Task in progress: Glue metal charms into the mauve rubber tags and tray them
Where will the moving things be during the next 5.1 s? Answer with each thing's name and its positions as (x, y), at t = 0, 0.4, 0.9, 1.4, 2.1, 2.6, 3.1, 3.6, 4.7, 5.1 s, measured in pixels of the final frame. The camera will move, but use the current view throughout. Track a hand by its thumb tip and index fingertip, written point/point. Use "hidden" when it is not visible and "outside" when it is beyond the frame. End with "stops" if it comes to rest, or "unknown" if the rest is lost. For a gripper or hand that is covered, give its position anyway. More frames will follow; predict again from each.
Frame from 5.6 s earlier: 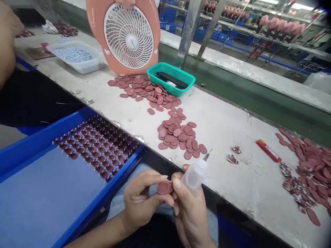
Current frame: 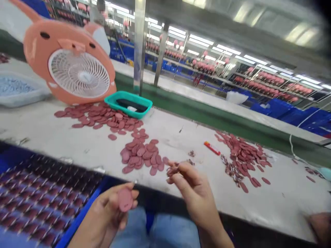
mauve oval rubber tag: (125, 200) (137, 221) (138, 225) (139, 225) (139, 227) (140, 233) (142, 238) (140, 235) outside outside
small metal figure charm: (173, 169) (150, 215) (147, 220) (146, 224) (143, 242) outside outside outside outside outside
left hand: (124, 193)/(131, 190) (137, 209)/(148, 212) (142, 212)/(148, 227) (143, 210)/(148, 221) (143, 220)/(148, 222) (145, 232)/(151, 230) (145, 241)/(153, 234) (145, 235)/(152, 230) outside outside
right hand: (175, 173)/(171, 168) (150, 224)/(148, 213) (149, 228)/(143, 216) (149, 231)/(143, 222) (153, 241)/(137, 230) (151, 247)/(139, 247) outside outside/(152, 233) outside outside

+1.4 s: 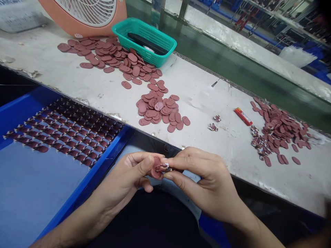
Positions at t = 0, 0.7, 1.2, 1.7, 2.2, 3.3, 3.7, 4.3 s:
mauve oval rubber tag: (156, 167) (158, 170) (159, 175) (160, 179) (159, 177) (184, 212) (184, 209) (163, 196)
small metal figure charm: (163, 168) (162, 183) (163, 198) (165, 206) (168, 197) (190, 232) (190, 230) (172, 226)
left hand: (161, 156)/(164, 165) (162, 165)/(165, 167) (165, 176)/(169, 174) (167, 185)/(173, 179) (166, 178)/(171, 175) (197, 209)/(188, 196) (194, 205)/(187, 193) (170, 201)/(171, 189)
right hand: (167, 174)/(160, 166) (171, 183)/(157, 173) (170, 187)/(158, 186) (170, 197)/(161, 194) (180, 196)/(173, 178) (199, 230)/(194, 227) (199, 226)/(197, 229) (186, 216)/(171, 208)

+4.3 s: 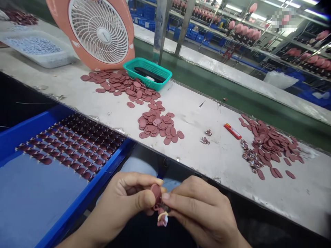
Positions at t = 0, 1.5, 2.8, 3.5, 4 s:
mauve oval rubber tag: (156, 193) (128, 151) (93, 157) (44, 171) (52, 169)
small metal figure charm: (162, 216) (120, 162) (83, 165) (34, 174) (41, 172)
left hand: (161, 195)/(163, 190) (131, 164)/(124, 166) (93, 165)/(90, 170) (43, 171)/(39, 172) (53, 170)/(48, 169)
right hand: (174, 209)/(161, 199) (129, 164)/(125, 155) (97, 163)/(83, 153) (120, 168)/(116, 157) (123, 169)/(120, 161)

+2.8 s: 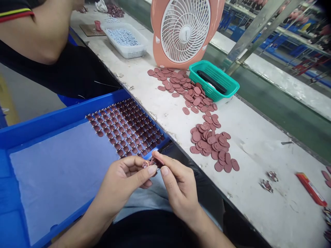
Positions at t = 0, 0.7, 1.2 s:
mauve oval rubber tag: (158, 160) (99, 140) (102, 140)
small metal figure charm: (148, 165) (92, 140) (95, 139)
left hand: (156, 169)/(151, 171) (98, 141)/(95, 140) (103, 141)/(100, 138)
right hand: (162, 170)/(153, 154) (165, 172)/(164, 160) (164, 172)/(163, 162)

